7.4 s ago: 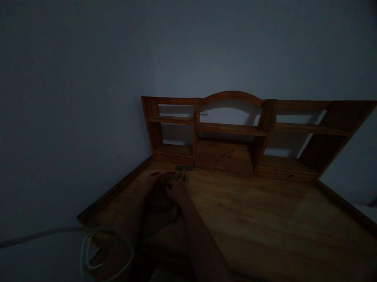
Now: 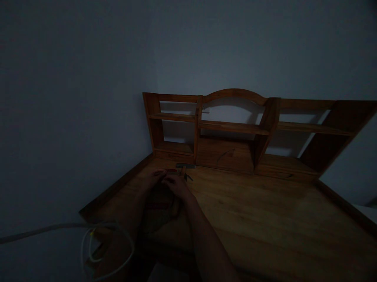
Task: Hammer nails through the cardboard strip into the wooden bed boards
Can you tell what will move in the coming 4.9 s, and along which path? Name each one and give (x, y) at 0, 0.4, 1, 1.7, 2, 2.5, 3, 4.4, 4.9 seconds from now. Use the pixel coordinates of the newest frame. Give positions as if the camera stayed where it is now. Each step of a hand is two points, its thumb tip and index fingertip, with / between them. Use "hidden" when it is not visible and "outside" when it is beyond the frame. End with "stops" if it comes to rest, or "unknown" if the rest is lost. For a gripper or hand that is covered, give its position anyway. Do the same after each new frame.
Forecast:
right hand: (163, 181)/(163, 181) (189, 167)/(189, 166) (190, 166)/(190, 167) (188, 165)/(187, 165) stops

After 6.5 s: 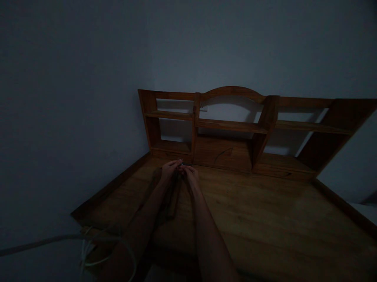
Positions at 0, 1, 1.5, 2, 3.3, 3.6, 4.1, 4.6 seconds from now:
right hand: (184, 165)/(182, 164) (184, 166)/(183, 165) (185, 164)/(185, 164) (187, 164)/(186, 163) (185, 165)/(185, 164) (186, 167)/(186, 166) (186, 174)/(189, 174) (186, 169)/(191, 169)

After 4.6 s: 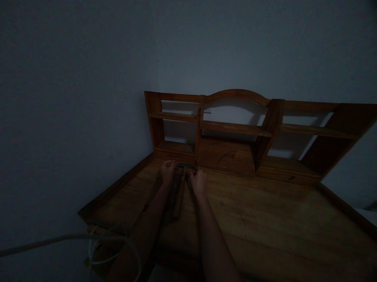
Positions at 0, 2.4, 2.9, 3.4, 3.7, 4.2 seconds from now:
wooden-handled hammer: (180, 191) hidden (266, 227) (273, 232) (271, 235) (269, 239)
tan cardboard strip with red labels in plastic wrap: (160, 199) hidden (187, 202) (235, 230) (234, 233) (233, 233)

